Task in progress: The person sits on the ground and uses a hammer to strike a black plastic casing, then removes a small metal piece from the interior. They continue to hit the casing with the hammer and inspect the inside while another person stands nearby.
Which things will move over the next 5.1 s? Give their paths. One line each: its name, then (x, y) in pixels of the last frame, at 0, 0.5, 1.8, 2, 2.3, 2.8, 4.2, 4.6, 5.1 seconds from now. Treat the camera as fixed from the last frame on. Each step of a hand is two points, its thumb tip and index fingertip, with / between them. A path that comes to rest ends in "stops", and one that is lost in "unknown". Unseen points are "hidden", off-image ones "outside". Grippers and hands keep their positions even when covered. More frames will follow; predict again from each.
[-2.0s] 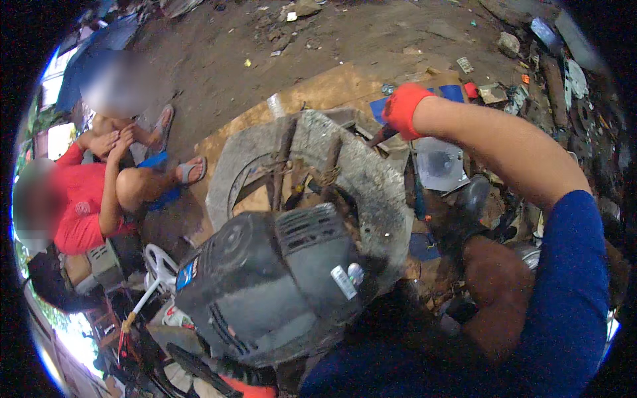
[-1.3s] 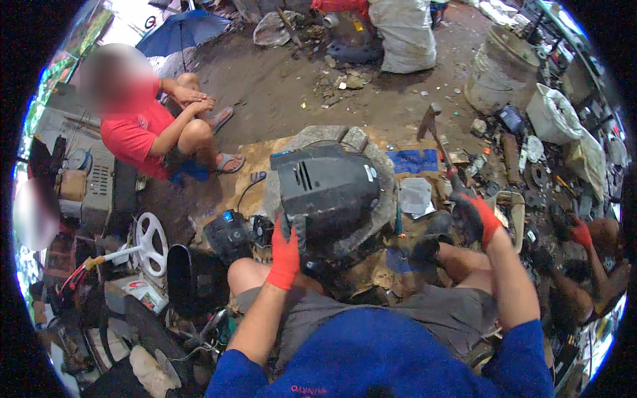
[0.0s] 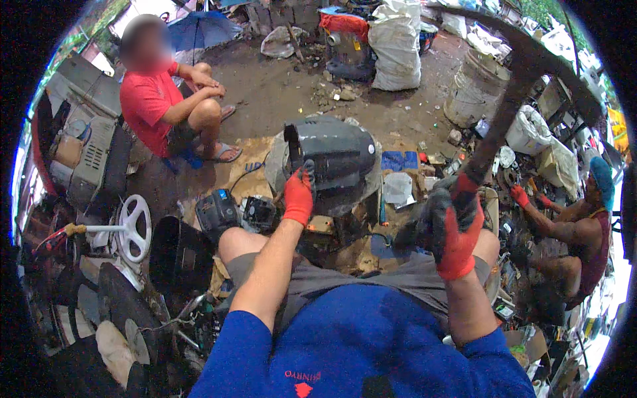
pick hammer with red and black handle: (490, 144) (468, 124) (431, 153) (519, 123) (492, 170) (409, 183) (396, 191) (463, 137) (398, 165)
large black plastic casing: (330, 162) (305, 151) (336, 162) (340, 163) (342, 168) (340, 166) (348, 163) (339, 163) (347, 159)
left hand: (306, 169)/(303, 168) (288, 160)/(287, 162) (313, 167)/(305, 170) (318, 167)/(311, 166) (329, 204)/(318, 194) (321, 206)/(315, 197) (307, 176)/(308, 163) (329, 179)/(310, 165) (303, 184)/(301, 181)
right hand: (438, 209)/(446, 186) (444, 175)/(446, 169) (411, 193)/(412, 193) (498, 169)/(492, 151) (482, 219)/(467, 205) (407, 238)/(422, 216) (407, 196)/(412, 186) (432, 188)/(436, 179) (393, 208)/(402, 200)

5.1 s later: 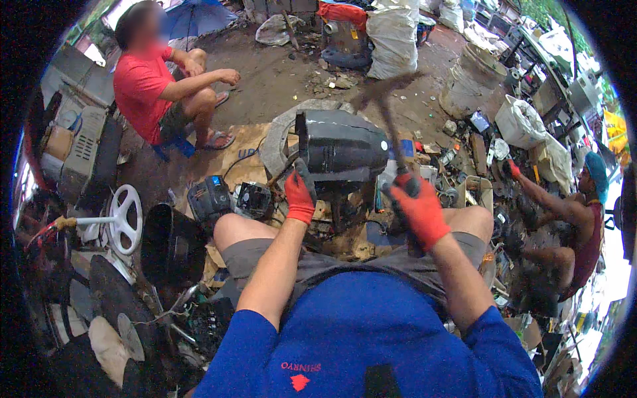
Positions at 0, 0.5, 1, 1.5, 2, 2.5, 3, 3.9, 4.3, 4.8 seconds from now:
pick hammer with red and black handle: (397, 149) (381, 163) (493, 104) (561, 89) (452, 95) (429, 97) (398, 151) (591, 122) (395, 141) (436, 155)
large black plastic casing: (341, 145) (345, 149) (353, 159) (353, 162) (351, 159) (339, 155) (343, 154) (348, 147) (343, 149) (348, 143)
left hand: (297, 171)/(294, 168) (301, 146)/(308, 151) (300, 172)/(305, 178) (304, 177)/(307, 183) (301, 181)/(304, 178) (292, 180)/(294, 182) (292, 167)/(297, 170) (306, 164)/(308, 163) (299, 165)/(305, 167) (305, 161)/(306, 159)
right hand: (394, 192)/(401, 184) (385, 192)/(391, 185) (454, 152)/(461, 146) (545, 94)/(537, 83) (441, 139)/(443, 148) (422, 142)/(426, 137) (426, 168)/(437, 160) unknown

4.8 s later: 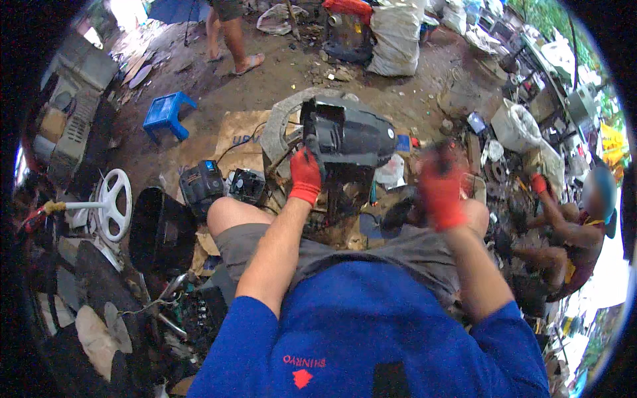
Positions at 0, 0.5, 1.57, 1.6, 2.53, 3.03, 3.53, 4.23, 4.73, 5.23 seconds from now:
pick hammer with red and black handle: (441, 149) (561, 128) (514, 82) (535, 80) (472, 119) (550, 104) (564, 94) (543, 84) (483, 91) (391, 145)
large black plastic casing: (348, 133) (336, 136) (335, 133) (346, 133) (350, 130) (342, 129) (346, 129) (344, 129) (349, 134) (332, 136)
left hand: (304, 148)/(304, 147) (302, 149)/(306, 153) (304, 140)/(306, 139) (314, 139)/(313, 138) (305, 139)/(308, 146) (298, 138)/(303, 146) (304, 129)/(308, 139) (305, 133)/(309, 139) (327, 132)/(317, 135) (331, 169)/(320, 154)
right hand: (419, 163)/(425, 153) (571, 111)/(568, 85) (491, 116)/(486, 113) (508, 113)/(502, 109) (501, 108)/(490, 89) (541, 102)/(542, 59) (560, 66)/(550, 56) (477, 111)/(482, 95) (450, 122)/(453, 128) (385, 164)/(381, 167)

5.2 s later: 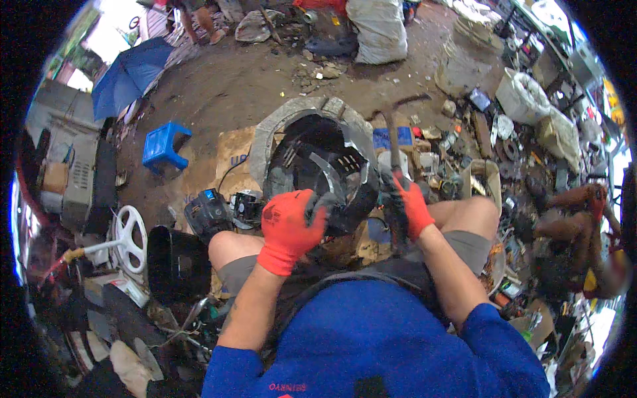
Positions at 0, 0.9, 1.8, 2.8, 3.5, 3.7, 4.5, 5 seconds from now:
large black plastic casing: (320, 171) (328, 176) (320, 186) (323, 165) (321, 171) (322, 175) (320, 168) (328, 158)
small flat metal piece: hidden hidden hidden (360, 178) (349, 175) (333, 166) (300, 179) (303, 123)
left hand: (324, 209)/(311, 194) (328, 174)/(316, 147) (354, 229)/(335, 161) (375, 200)/(345, 160) (353, 203)/(343, 177) (324, 179)/(329, 170) (273, 155)/(303, 148) (298, 145)/(308, 129)
right hand: (390, 181)/(387, 182) (378, 176)/(379, 177) (381, 175)/(381, 180) (385, 171)/(376, 174) (380, 176)/(376, 178) (380, 173)/(377, 176) (386, 172)/(386, 177) (379, 181)/(384, 170)

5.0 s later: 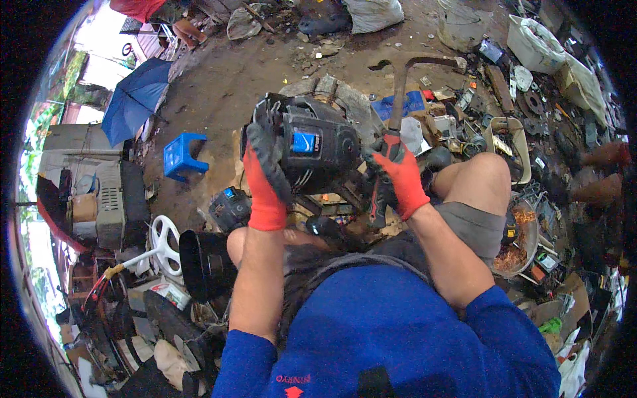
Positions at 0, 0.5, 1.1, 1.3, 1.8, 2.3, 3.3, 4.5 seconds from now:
pick hammer with red and black handle: (396, 117) (411, 119) (424, 115) (413, 121) (409, 125) (401, 126) (398, 169) (557, 77)
large black plastic casing: (307, 142) (318, 129) (345, 131) (349, 132) (348, 131) (345, 129) (343, 183) (329, 154)
small flat metal piece: (267, 114) (334, 110) (363, 154) (340, 228) (370, 212) hidden hidden hidden
left hand: (265, 137)/(276, 118) (329, 132)/(327, 110) (364, 182)/(350, 140) (343, 245)/(331, 207) (373, 222)/(361, 206) (348, 222)/(334, 197) (301, 212)/(295, 201) (324, 195)/(301, 177)
right hand: (372, 156)/(380, 143) (389, 150)/(397, 138) (405, 158)/(397, 142) (398, 167)/(400, 147) (392, 178)/(400, 152) (385, 176)/(393, 150) (411, 222)/(415, 194) (475, 185)/(492, 145)

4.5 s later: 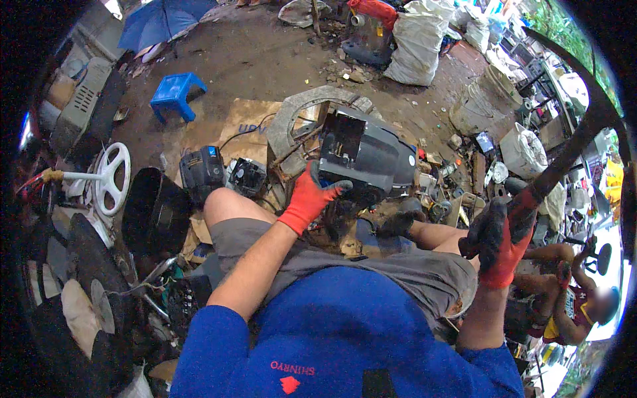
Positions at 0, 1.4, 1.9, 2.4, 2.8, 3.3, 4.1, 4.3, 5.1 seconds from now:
pick hammer with red and black handle: (552, 174) (504, 124) (464, 114) (461, 124) (429, 192) (446, 163) (437, 126) (517, 119) (407, 163)
large black plastic casing: (366, 157) (351, 135) (355, 127) (356, 129) (354, 138) (350, 129) (335, 131) (332, 131) (312, 127)
left hand: (345, 188)/(327, 164) (360, 177)/(348, 160) (361, 174)/(350, 158) (359, 178)/(351, 162) (364, 175)/(355, 158) (360, 157)/(340, 145) (292, 144)/(310, 142) (300, 144)/(310, 142) (330, 145)/(314, 139)
right hand: (491, 214)/(502, 196) (486, 165)/(473, 163) (448, 169)/(452, 166) (452, 162)/(447, 165) (541, 145)/(540, 131) (439, 155)/(438, 154) (423, 158)/(423, 160) (489, 125)/(475, 118) (406, 192)/(414, 194)

